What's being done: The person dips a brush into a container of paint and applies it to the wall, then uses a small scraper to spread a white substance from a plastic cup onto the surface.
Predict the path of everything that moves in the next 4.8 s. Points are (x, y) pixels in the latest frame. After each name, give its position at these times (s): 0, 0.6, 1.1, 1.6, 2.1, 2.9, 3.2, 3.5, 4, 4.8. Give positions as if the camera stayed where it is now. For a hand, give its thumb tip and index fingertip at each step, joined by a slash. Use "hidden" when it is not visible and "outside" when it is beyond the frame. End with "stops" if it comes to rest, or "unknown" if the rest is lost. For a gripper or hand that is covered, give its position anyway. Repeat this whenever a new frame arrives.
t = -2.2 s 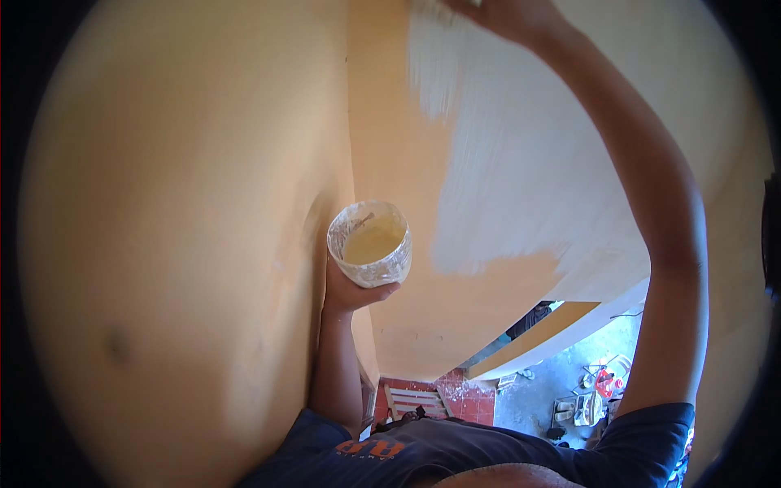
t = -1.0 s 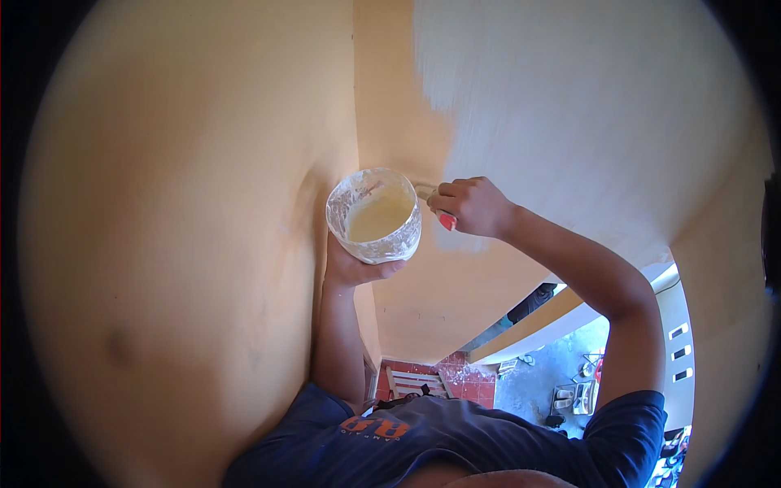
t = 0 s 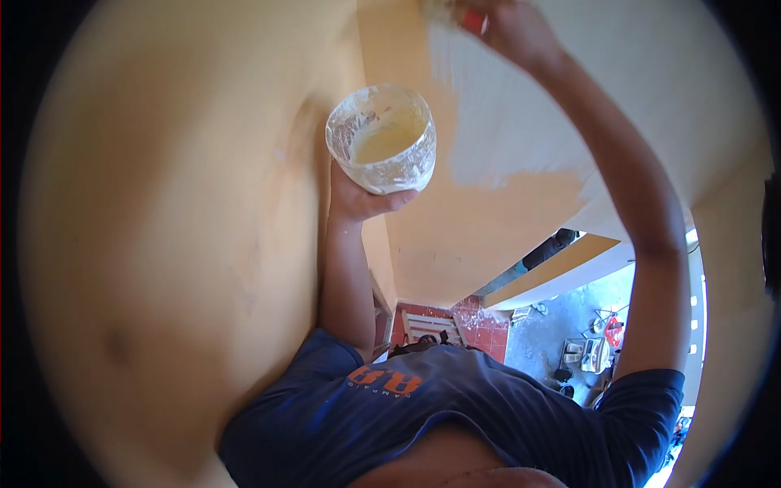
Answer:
clear plastic paint cup: (381, 139) (389, 138) (387, 137) (389, 140) (386, 138) (390, 140) (391, 139) (393, 136) (398, 136) (390, 137)
paintbrush with red-tipped handle: (451, 12) (461, 122) (450, 143) (448, 149) (470, 60) (442, 186) (452, 145) (459, 152) (456, 158) (452, 185)
left hand: (416, 193)/(388, 120) (422, 195)/(395, 122) (420, 197)/(394, 128) (423, 198)/(401, 136) (421, 195)/(394, 125) (423, 201)/(404, 138) (424, 197)/(406, 138) (424, 198)/(412, 143) stops
right hand: (465, 23)/(458, 12) (469, 132)/(458, 121) (455, 160)/(443, 143) (445, 169)/(444, 159) (476, 74)/(465, 62) (440, 198)/(438, 190) (457, 159)/(448, 146) (462, 171)/(456, 160) (455, 182)/(448, 169) (451, 199)/(449, 194)

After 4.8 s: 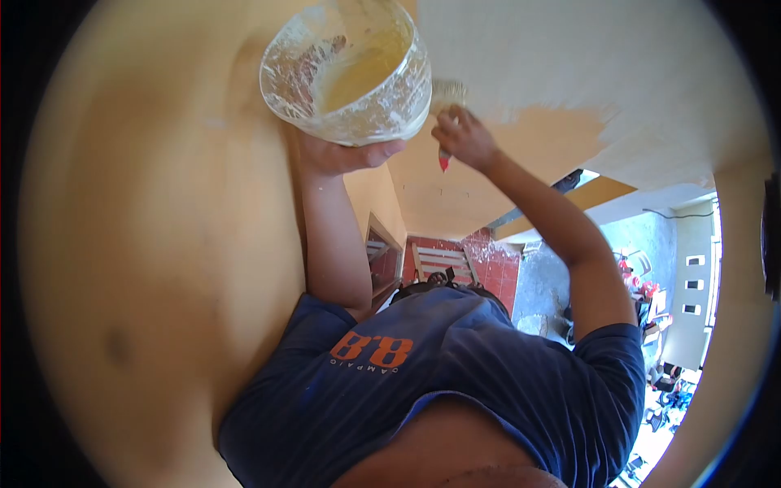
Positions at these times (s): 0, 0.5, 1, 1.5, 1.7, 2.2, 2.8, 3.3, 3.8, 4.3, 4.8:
clear plastic paint cup: (347, 73) (352, 74) (353, 73) (354, 75) (356, 78) (358, 88) (369, 68) (376, 70) (378, 73) stops
paintbrush with red-tipped handle: (447, 120) (447, 129) (453, 80) (435, 139) (443, 129) (462, 60) outside outside hidden hidden hidden
left hand: (398, 145)/(376, 78) (398, 149)/(375, 74) (399, 147)/(375, 77) (403, 144)/(385, 86) (399, 147)/(383, 90) (400, 156)/(388, 87) (405, 143)/(368, 36) (404, 144)/(367, 36) (406, 145)/(366, 42) (403, 146)/(364, 42) (404, 143)/(372, 43)
right hand: (446, 136)/(443, 130) (443, 148)/(443, 141) (458, 102)/(445, 87) (434, 152)/(434, 146) (441, 149)/(440, 142) (463, 84)/(451, 68) outside outside unknown

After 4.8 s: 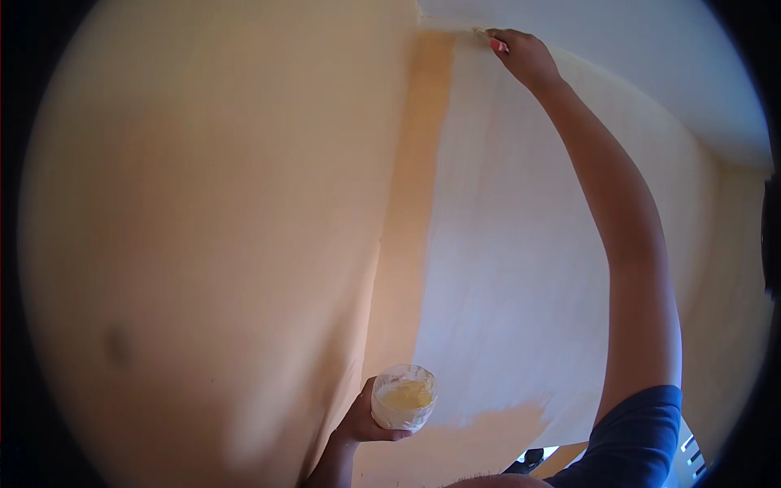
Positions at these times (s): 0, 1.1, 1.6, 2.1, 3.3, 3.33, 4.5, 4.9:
paintbrush with red-tipped handle: (491, 39) (431, 100) (429, 49) (419, 50) (404, 85) (400, 101) (404, 22) (398, 233)
right hand: (491, 42)/(488, 35) (432, 103)/(431, 93) (434, 48)/(432, 38) (424, 51)/(421, 40) (417, 88)/(409, 74) (413, 105)/(404, 91) (409, 43)/(405, 34) (406, 235)/(399, 226)

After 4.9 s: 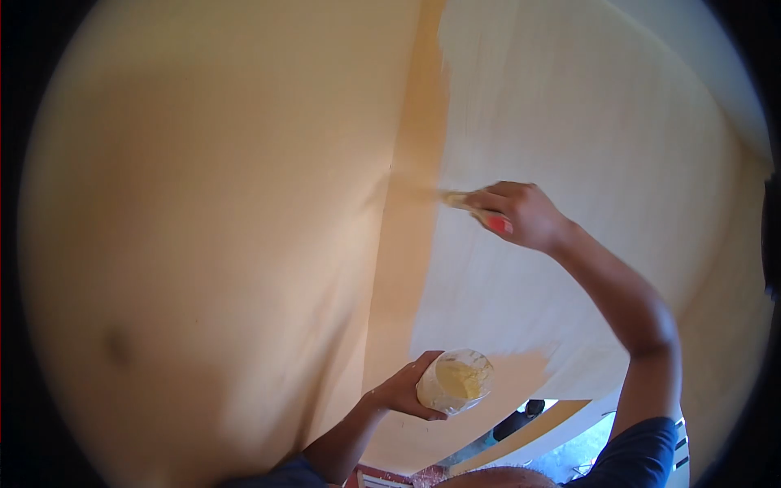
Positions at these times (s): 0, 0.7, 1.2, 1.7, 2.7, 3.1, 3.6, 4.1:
clear plastic paint cup: (455, 382) (415, 383) (324, 359) (280, 362) (292, 364) (288, 361) (286, 361) (309, 358)
paintbrush with red-tipped handle: (475, 210) (562, 303) (484, 396) (486, 425) (485, 445) (488, 445) (487, 442) (482, 437)
left hand: (445, 418)/(450, 357) (409, 421)/(415, 362) (341, 407)/(322, 346) (307, 409)/(280, 357) (312, 394)/(265, 338) (307, 397)/(267, 342) (308, 401)/(275, 350) (333, 404)/(310, 356)
right hand: (483, 213)/(477, 202) (568, 298)/(569, 291) (493, 391)/(491, 388) (493, 420)/(491, 421) (492, 440)/(490, 440) (494, 439)/(492, 439) (493, 436)/(492, 437) (488, 433)/(488, 432)

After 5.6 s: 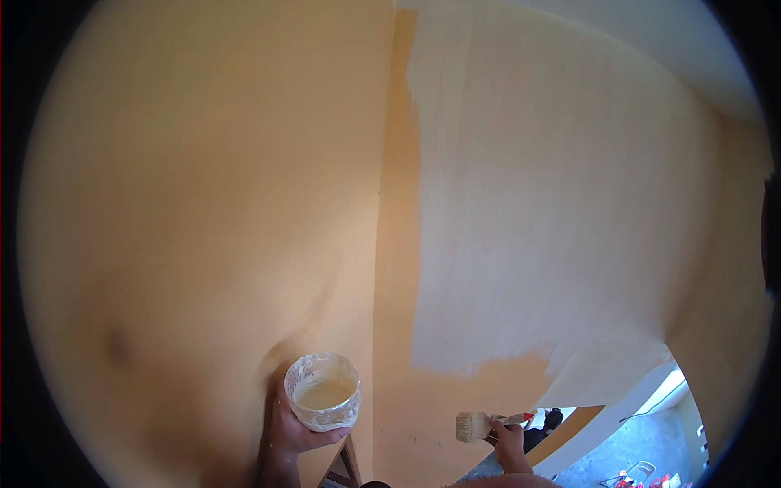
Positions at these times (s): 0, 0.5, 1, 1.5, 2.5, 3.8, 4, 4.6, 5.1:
clear plastic paint cup: (322, 392) (326, 391) (324, 391) (338, 376) (332, 269) (328, 303) (323, 306) (325, 312) (315, 318)
paintbrush with red-tipped handle: (489, 425) (512, 258) (500, 192) (518, 118) (459, 55) (430, 79) (422, 102) (420, 108) (411, 175)
left hand: (349, 431)/(317, 372) (352, 430)/(315, 373) (348, 430)/(315, 373) (371, 419)/(326, 359) (362, 314)/(321, 246) (360, 341)/(322, 282) (357, 343)/(320, 284) (357, 345)/(323, 289) (336, 352)/(301, 301)
right hand: (494, 420)/(495, 416) (510, 266)/(513, 254) (497, 199)/(501, 184) (516, 120)/(517, 108) (459, 66)/(457, 55) (431, 91)/(432, 81) (425, 106)/(421, 98) (428, 122)/(422, 109) (413, 181)/(411, 173)

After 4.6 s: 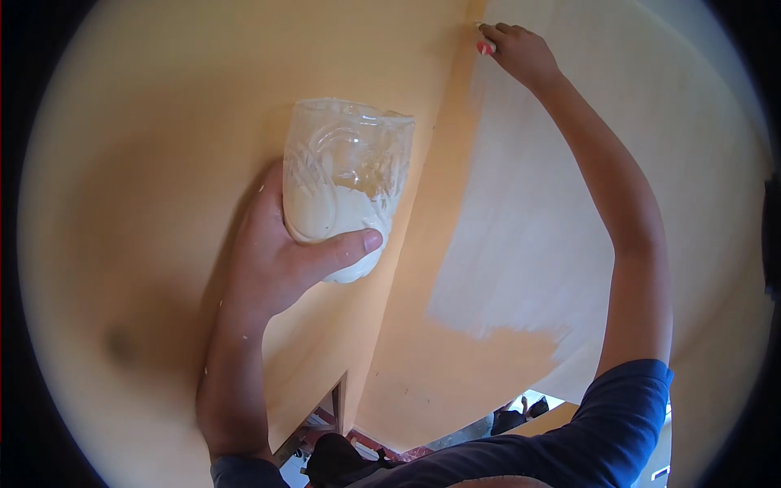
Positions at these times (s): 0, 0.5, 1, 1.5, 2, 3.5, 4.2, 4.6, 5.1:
clear plastic paint cup: (345, 189) (332, 200) (344, 183) (342, 183) (363, 185) (379, 199) (457, 249) (522, 290) (362, 177)
paintbrush with red-tipped handle: (483, 39) (463, 103) (459, 153) (477, 112) outside outside outside outside outside
left hand: (374, 233)/(350, 165) (347, 243)/(321, 181) (368, 225)/(348, 168) (364, 227)/(344, 166) (376, 235)/(341, 168) (403, 251)/(355, 184) (476, 310)/(417, 234) (509, 324)/(439, 247) (371, 229)/(331, 168)
right hand: (489, 54)/(486, 41) (464, 108)/(464, 101) (463, 161)/(464, 149) (484, 114)/(477, 105) outside outside outside outside outside

